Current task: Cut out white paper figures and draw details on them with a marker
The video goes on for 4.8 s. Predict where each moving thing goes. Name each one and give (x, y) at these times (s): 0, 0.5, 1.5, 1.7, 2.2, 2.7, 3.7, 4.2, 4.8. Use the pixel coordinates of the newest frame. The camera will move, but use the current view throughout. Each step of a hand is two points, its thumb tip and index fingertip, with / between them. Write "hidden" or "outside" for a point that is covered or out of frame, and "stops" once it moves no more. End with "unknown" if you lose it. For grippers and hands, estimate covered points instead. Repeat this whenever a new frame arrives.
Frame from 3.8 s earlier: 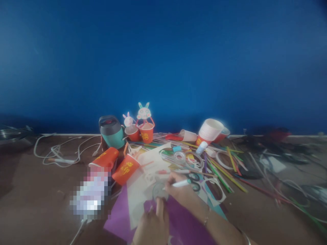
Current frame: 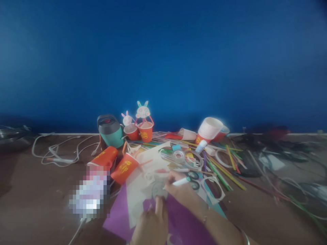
right hand: (169, 182)/(172, 185) (167, 182)/(171, 186) (168, 173)/(173, 181) (168, 175)/(173, 178) (168, 176)/(173, 181) (166, 176)/(172, 181) (163, 184)/(168, 187) stops

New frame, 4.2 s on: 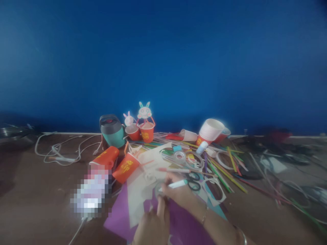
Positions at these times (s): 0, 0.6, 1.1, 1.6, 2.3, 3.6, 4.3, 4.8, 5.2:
white marker with teal end: (175, 185) (175, 185) (175, 184) (175, 184) (182, 177) (159, 192) hidden hidden hidden
white marker with coral end: (169, 171) (169, 171) (169, 171) (169, 171) (169, 171) hidden (169, 169) (175, 168) (181, 175)
right hand: (163, 185)/(167, 188) (164, 184)/(167, 188) (164, 184)/(167, 187) (165, 183)/(169, 187) (168, 174)/(174, 179) (172, 170)/(168, 171) (168, 170)/(166, 172) (180, 169)/(170, 162) (171, 168)/(167, 168)

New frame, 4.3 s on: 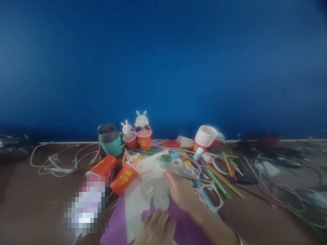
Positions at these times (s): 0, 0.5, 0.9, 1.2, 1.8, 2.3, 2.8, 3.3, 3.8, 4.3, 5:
white marker with coral end: (167, 176) (172, 175) (177, 182) (180, 185) (176, 186) stops
left hand: (170, 227)/(172, 225) (169, 227)/(169, 221) (170, 229)/(171, 219) (170, 231)/(170, 218) (171, 233)/(171, 218) stops
right hand: (166, 177)/(164, 180) (177, 176)/(167, 170) (168, 176)/(164, 175) (167, 180)/(168, 187) (166, 185)/(169, 189) (165, 186)/(165, 186) (167, 185)/(170, 190) (166, 185)/(165, 187) (168, 185)/(170, 188) (166, 185)/(163, 183) (167, 187)/(164, 185)

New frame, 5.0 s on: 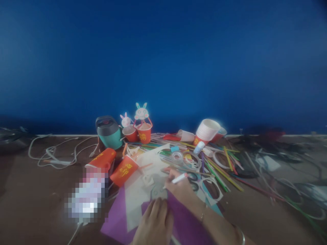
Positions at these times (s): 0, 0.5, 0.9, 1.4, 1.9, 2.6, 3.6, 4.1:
right hand: (167, 180)/(164, 178) (169, 175)/(173, 180) (164, 178)/(169, 181) (165, 178)/(167, 183) stops

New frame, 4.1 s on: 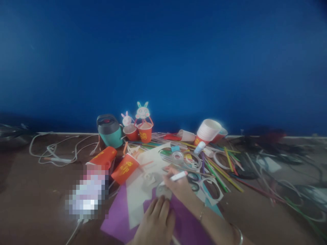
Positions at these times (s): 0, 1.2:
right hand: (163, 176)/(166, 180) (166, 169)/(171, 178)

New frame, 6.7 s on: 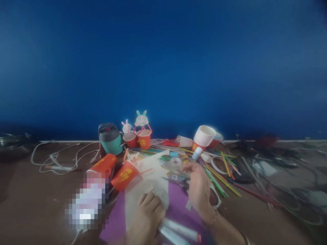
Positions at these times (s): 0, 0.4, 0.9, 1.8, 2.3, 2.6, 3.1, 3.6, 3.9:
white marker with teal end: (173, 236) hidden hidden (182, 244) outside outside (163, 213) (156, 196) (177, 214)
white marker with coral end: (182, 230) (185, 243) (184, 239) (184, 234) (184, 236) (184, 235) (170, 195) (169, 187) (183, 167)
left hand: (166, 217)/(165, 222) (165, 227)/(170, 222) (161, 227)/(167, 226) (165, 231)/(168, 223) (163, 232)/(165, 226) (162, 232)/(166, 225) (161, 207)/(167, 203) (163, 195)/(166, 185) (163, 217)/(168, 215)

